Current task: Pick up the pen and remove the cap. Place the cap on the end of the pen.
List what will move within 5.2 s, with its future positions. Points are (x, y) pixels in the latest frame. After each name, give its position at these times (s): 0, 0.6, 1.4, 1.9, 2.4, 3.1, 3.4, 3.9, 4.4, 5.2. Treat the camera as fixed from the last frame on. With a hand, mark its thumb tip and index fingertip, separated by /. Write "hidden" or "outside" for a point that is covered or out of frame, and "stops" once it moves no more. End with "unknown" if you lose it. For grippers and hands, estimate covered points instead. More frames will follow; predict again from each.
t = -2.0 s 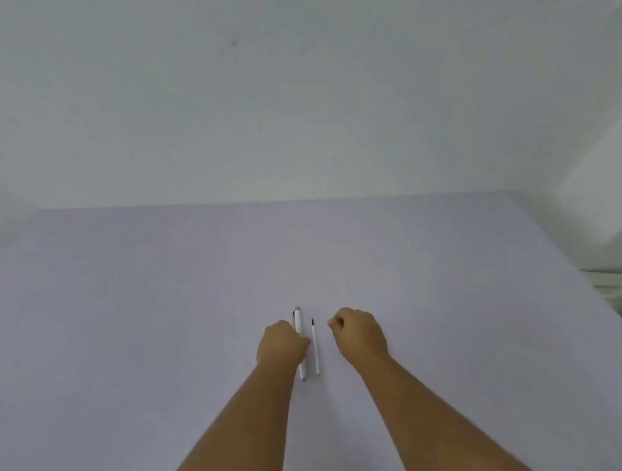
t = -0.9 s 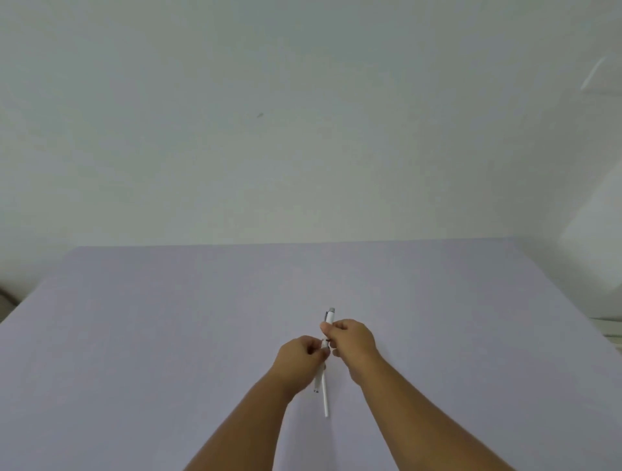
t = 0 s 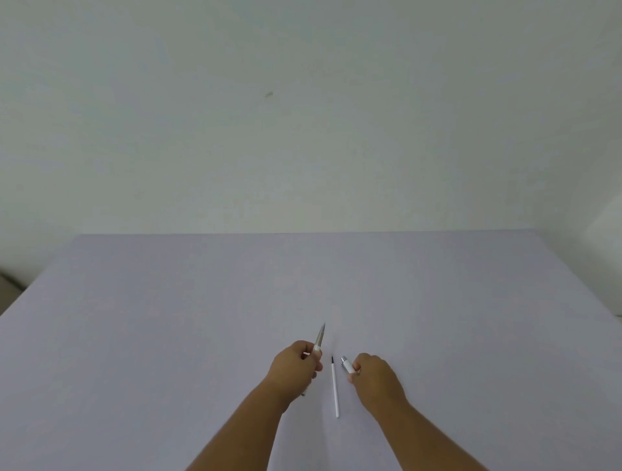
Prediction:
white pen barrel: (310, 372) (313, 360) (335, 340) (342, 341) (340, 335) (342, 335) (343, 336) (342, 336) (345, 333) (335, 327)
silver pen tip section: (321, 335) (323, 336) (351, 328) (359, 332) (356, 329) (359, 329) (356, 331) (354, 331) (360, 325) (371, 299)
left hand: (315, 347)/(319, 350) (316, 348)/(322, 350) (333, 332)/(344, 346) (340, 334)/(348, 348) (337, 329)/(343, 339) (337, 330)/(344, 343) (339, 331)/(347, 342) (339, 329)/(344, 340) (339, 328)/(347, 338) (341, 320)/(355, 323)
right hand: (352, 369)/(356, 369) (353, 366)/(359, 363) (345, 322)/(341, 334) (351, 323)/(347, 326) (348, 323)/(346, 328) (352, 323)/(349, 320) (353, 320)/(348, 321) (351, 314)/(348, 319) (352, 319)/(347, 314) (368, 296)/(370, 284)

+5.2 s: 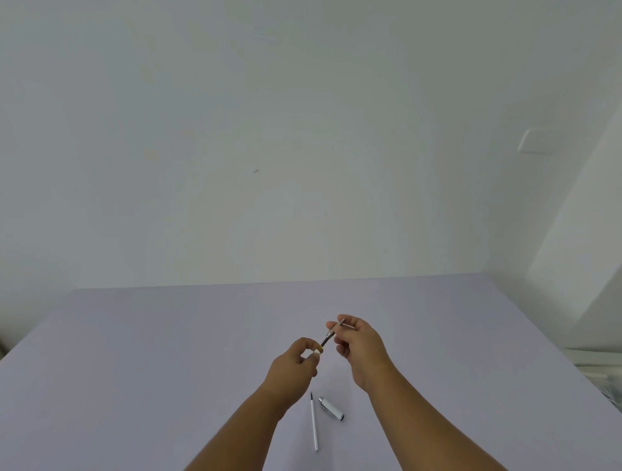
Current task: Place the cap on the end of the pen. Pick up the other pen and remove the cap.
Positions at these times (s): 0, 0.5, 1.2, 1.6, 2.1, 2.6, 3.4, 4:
white pen barrel: (309, 354) (299, 384) (309, 394) (312, 393) (303, 401) (296, 398) (289, 405) (298, 396)
white pen refill: (314, 422) (314, 422) (314, 422) (314, 422) (314, 422) (314, 422) (315, 375) (322, 368)
silver pen tip section: (336, 328) (345, 392) (345, 410) (345, 410) (345, 410) (345, 410) hidden hidden
clear refill with dark ink: (326, 341) (313, 372) (322, 384) (345, 362) (350, 401) (346, 396) hidden hidden
left hand: (314, 348)/(325, 350) (300, 378)/(309, 379) (310, 389)/(319, 390) (316, 386)/(324, 389) (301, 401)/(309, 401) (295, 398)/(302, 395) (290, 403)/(293, 400) (301, 394)/(305, 393)
right hand: (336, 328)/(337, 318) (353, 395)/(345, 389) (346, 396)/(342, 393) (344, 362)/(339, 363) (352, 399)/(353, 403) (349, 391)/(350, 396) (313, 378)/(311, 378) (321, 370)/(318, 366)

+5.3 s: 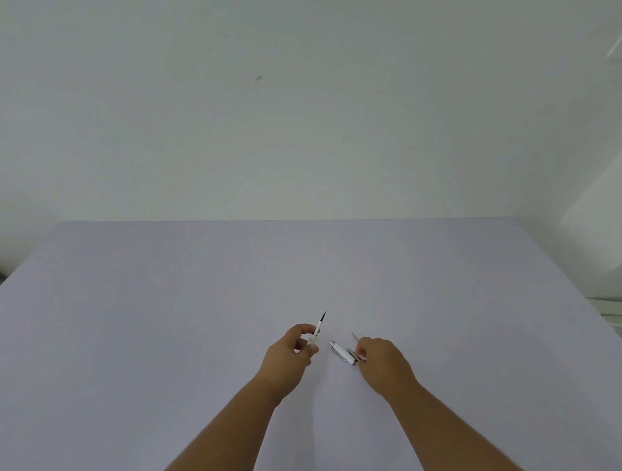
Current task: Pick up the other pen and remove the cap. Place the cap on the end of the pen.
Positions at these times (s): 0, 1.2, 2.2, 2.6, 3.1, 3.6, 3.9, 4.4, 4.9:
white pen barrel: (309, 343) (329, 341) (331, 331) (333, 333) (336, 330) (339, 330) (338, 329) (337, 322) (334, 319)
silver pen tip section: (355, 354) (341, 315) (344, 312) (349, 314) (350, 311) (352, 311) (350, 311) (351, 306) (348, 302)
left hand: (314, 342)/(321, 332) (331, 340)/(334, 331) (331, 334)/(332, 335) (333, 333)/(333, 334) (335, 330)/(336, 332) (339, 333)/(339, 334) (339, 332)/(338, 332) (334, 319)/(332, 322) (333, 318)/(331, 320)
right hand: (363, 356)/(360, 355) (339, 315)/(338, 308) (337, 312)/(333, 313) (334, 313)/(341, 324) (340, 310)/(337, 313) (340, 309)/(347, 323) (339, 305)/(347, 320) (336, 296)/(360, 317) (332, 292)/(359, 314)

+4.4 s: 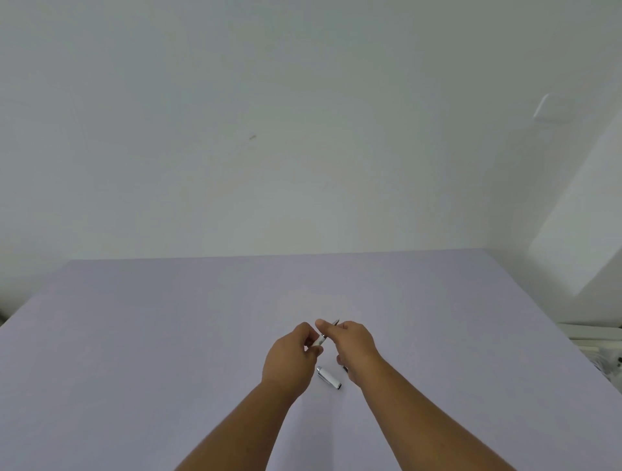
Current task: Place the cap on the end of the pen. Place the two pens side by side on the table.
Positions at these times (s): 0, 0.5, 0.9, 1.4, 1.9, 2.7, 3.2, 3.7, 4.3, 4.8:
white pen barrel: (319, 343) (316, 340) (313, 341) (308, 348) (292, 374) (306, 378) (311, 379) (313, 373) (312, 377) (313, 387)
white pen cap with clip: (329, 378) (329, 378) (329, 378) (329, 378) (323, 372) (327, 315) (335, 313) (326, 330) (323, 333) (309, 349)
silver pen tip section: (331, 328) (328, 325) (326, 324) (316, 328) (297, 339) (317, 343) (323, 342) hidden hidden hidden
left hand: (316, 340)/(314, 343) (316, 340)/(314, 341) (313, 341)/(311, 343) (311, 348)/(310, 343) (298, 367)/(296, 356) (313, 372)/(316, 363) (319, 373)/(322, 365) (321, 368)/(323, 359) (320, 369)/(323, 360) (316, 382)/(313, 373)
right hand: (318, 319)/(339, 337) (314, 316)/(338, 334) (314, 319)/(325, 334) (326, 313)/(323, 328) (330, 370)/(330, 366) (325, 318)/(321, 318) (332, 315)/(330, 314) (322, 332)/(320, 333) (320, 335)/(316, 337) (361, 372)/(356, 373)

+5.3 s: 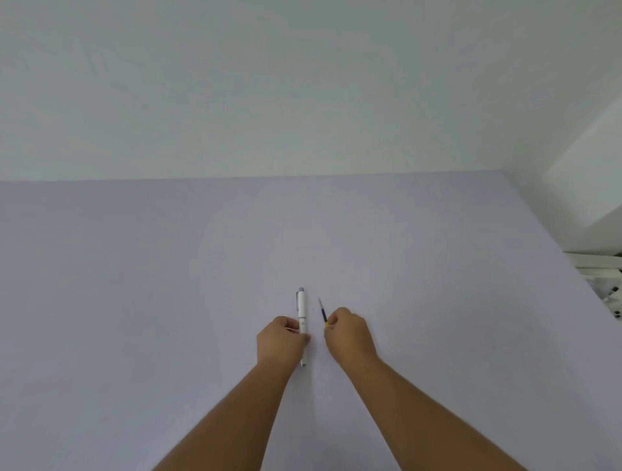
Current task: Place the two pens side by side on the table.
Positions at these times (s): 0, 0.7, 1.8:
right hand: (335, 321)/(332, 320) (325, 330)/(325, 329) (314, 330)/(323, 331)

